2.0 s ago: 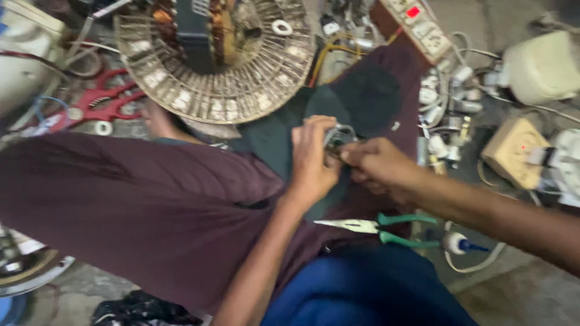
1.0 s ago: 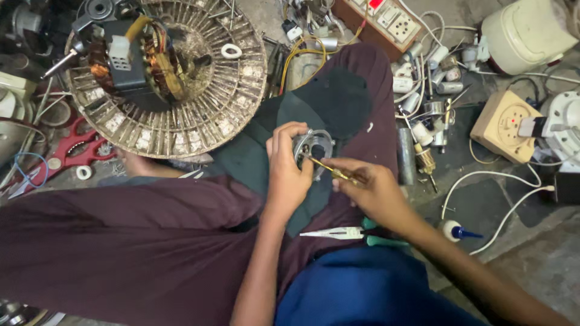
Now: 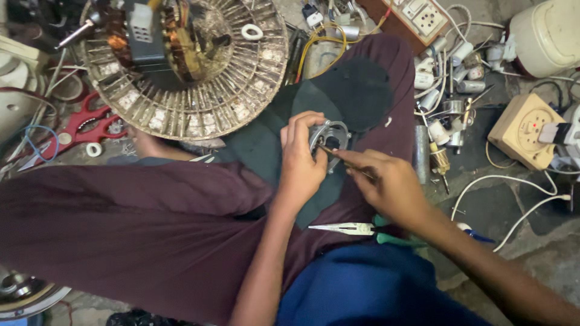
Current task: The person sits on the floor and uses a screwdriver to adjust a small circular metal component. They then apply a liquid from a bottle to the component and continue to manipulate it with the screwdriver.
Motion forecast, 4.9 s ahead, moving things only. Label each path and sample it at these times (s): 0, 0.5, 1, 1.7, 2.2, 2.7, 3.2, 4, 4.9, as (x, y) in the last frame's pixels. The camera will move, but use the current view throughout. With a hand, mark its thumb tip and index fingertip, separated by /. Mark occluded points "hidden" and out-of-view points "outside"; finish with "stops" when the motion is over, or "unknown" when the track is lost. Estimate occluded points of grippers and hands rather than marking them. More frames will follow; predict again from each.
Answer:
round gray metal motor end cover: (329, 141) (329, 132) (331, 126) (330, 129) (330, 130) (333, 127) (333, 137) (332, 136) (328, 134)
yellow-handled screwdriver: (353, 166) (352, 161) (351, 156) (349, 157) (333, 144) (345, 144) (356, 157) (351, 161) (347, 153)
left hand: (320, 148)/(320, 120) (323, 150)/(324, 118) (320, 136)/(318, 105) (320, 137)/(318, 108) (317, 141)/(319, 111) (317, 139)/(322, 110) (320, 142)/(324, 115) stops
right hand: (352, 173)/(338, 151) (340, 158)/(333, 154) (343, 162)/(338, 142) (349, 166)/(336, 144) (343, 157)/(334, 144) (336, 151)/(334, 139) (353, 164)/(348, 148) (348, 168)/(336, 150) (339, 160)/(336, 150)

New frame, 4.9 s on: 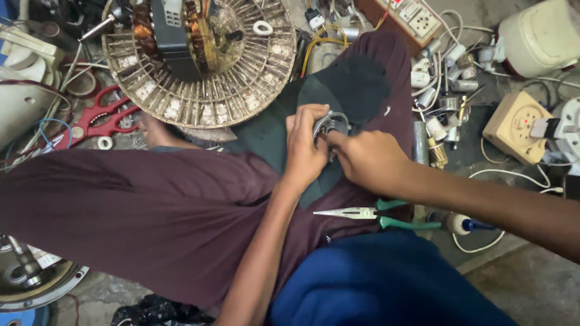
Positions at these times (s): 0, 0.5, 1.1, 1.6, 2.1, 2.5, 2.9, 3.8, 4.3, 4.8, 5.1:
round gray metal motor end cover: (331, 129) (335, 132) (334, 130) (335, 131) (335, 128) (337, 135) (336, 134) (334, 144) (333, 137) (333, 135) (329, 139)
yellow-handled screwdriver: (349, 147) (346, 143) (353, 149) (342, 144) (345, 148) (347, 151) (356, 156) (359, 139) (412, 124) (408, 127) (374, 133)
small white scrap: (387, 110) (387, 110) (387, 110) (387, 110) (387, 110) (387, 110) (387, 110) (390, 117) (392, 120) (390, 133) (354, 145)
left hand: (323, 136)/(326, 114) (323, 139)/(329, 114) (327, 136)/(328, 111) (328, 136)/(328, 110) (328, 137)/(327, 109) (330, 139)/(330, 114) (330, 139)/(329, 114) (327, 143)/(328, 115) (333, 158)/(327, 108) (318, 146)/(301, 110) (321, 151)/(314, 124)
right hand: (342, 154)/(338, 146) (340, 151)/(336, 145) (353, 158)/(341, 138) (355, 166)/(339, 140) (345, 157)/(340, 146) (366, 175)/(356, 147) (357, 163)/(344, 143) (362, 150)/(356, 139) (395, 130)/(400, 116) (391, 132)/(395, 130) (356, 147)/(359, 140)

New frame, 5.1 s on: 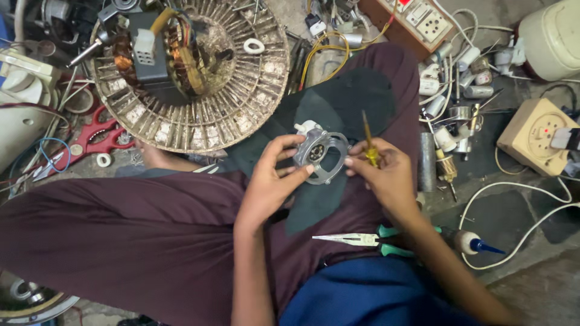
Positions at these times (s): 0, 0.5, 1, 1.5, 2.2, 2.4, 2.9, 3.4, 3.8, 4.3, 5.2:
round gray metal motor end cover: (321, 156) (320, 153) (307, 148) (298, 147) (308, 146) (309, 145) (313, 145) (314, 147) (317, 147) (317, 153) (326, 152)
yellow-handled screwdriver: (371, 149) (360, 153) (355, 161) (327, 141) (320, 135) (320, 135) (351, 135) (343, 162) (340, 160) (338, 139) (352, 171)
small white scrap: (348, 161) (337, 152) (336, 168) hidden hidden hidden hidden hidden hidden hidden hidden
left hand: (311, 170)/(304, 140) (304, 161)/(305, 151) (330, 180)/(326, 164) (286, 156)/(267, 136) (295, 150)/(286, 130) (300, 145)/(288, 133) (303, 147)/(297, 144) (304, 146)/(290, 139) (307, 147)/(294, 122) (308, 164)/(306, 125) (321, 162)/(317, 125)
right hand: (350, 163)/(354, 155) (345, 159)/(343, 148) (345, 169)/(343, 169) (319, 147)/(323, 134) (314, 144)/(311, 129) (315, 143)/(314, 128) (339, 148)/(340, 125) (344, 172)/(336, 151) (340, 171)/(330, 153) (334, 151)/(332, 141) (345, 180)/(337, 161)

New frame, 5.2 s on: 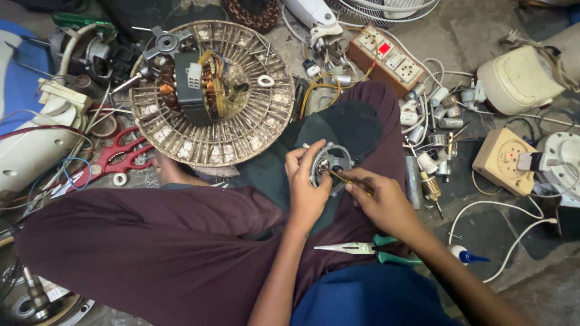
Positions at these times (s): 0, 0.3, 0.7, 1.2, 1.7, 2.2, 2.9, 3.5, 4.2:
yellow-handled screwdriver: (353, 182) (352, 185) (354, 181) (351, 184) (345, 183) (349, 189) (351, 177) (346, 169) (351, 184)
left hand: (326, 175)/(323, 143) (327, 174)/(323, 143) (327, 174)/(323, 143) (327, 174)/(324, 143) (323, 168)/(320, 145) stops
right hand: (348, 189)/(340, 174) (347, 190)/(341, 176) (350, 186)/(345, 173) (347, 186)/(343, 174) (349, 185)/(340, 177) (346, 191)/(341, 177) (347, 183)/(340, 172) (347, 169)/(341, 167) (354, 195)/(345, 178)

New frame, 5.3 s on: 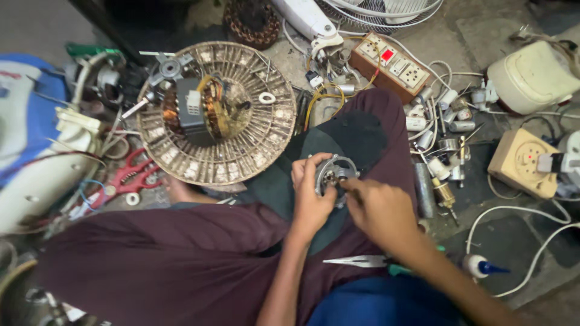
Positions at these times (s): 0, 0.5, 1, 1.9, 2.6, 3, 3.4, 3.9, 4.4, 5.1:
yellow-handled screwdriver: (346, 184) hidden hidden hidden (358, 199) (359, 200) (358, 202) hidden hidden hidden

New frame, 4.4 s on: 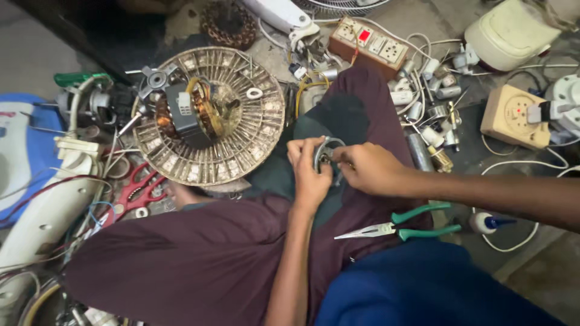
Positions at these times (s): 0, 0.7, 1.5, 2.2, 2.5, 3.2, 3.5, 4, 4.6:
right hand: (346, 165)/(336, 155) (351, 175)/(339, 159) (359, 181)/(349, 165) (353, 177)/(341, 164) (343, 166)/(335, 160) (349, 186)/(343, 176) (346, 181)/(340, 171) stops

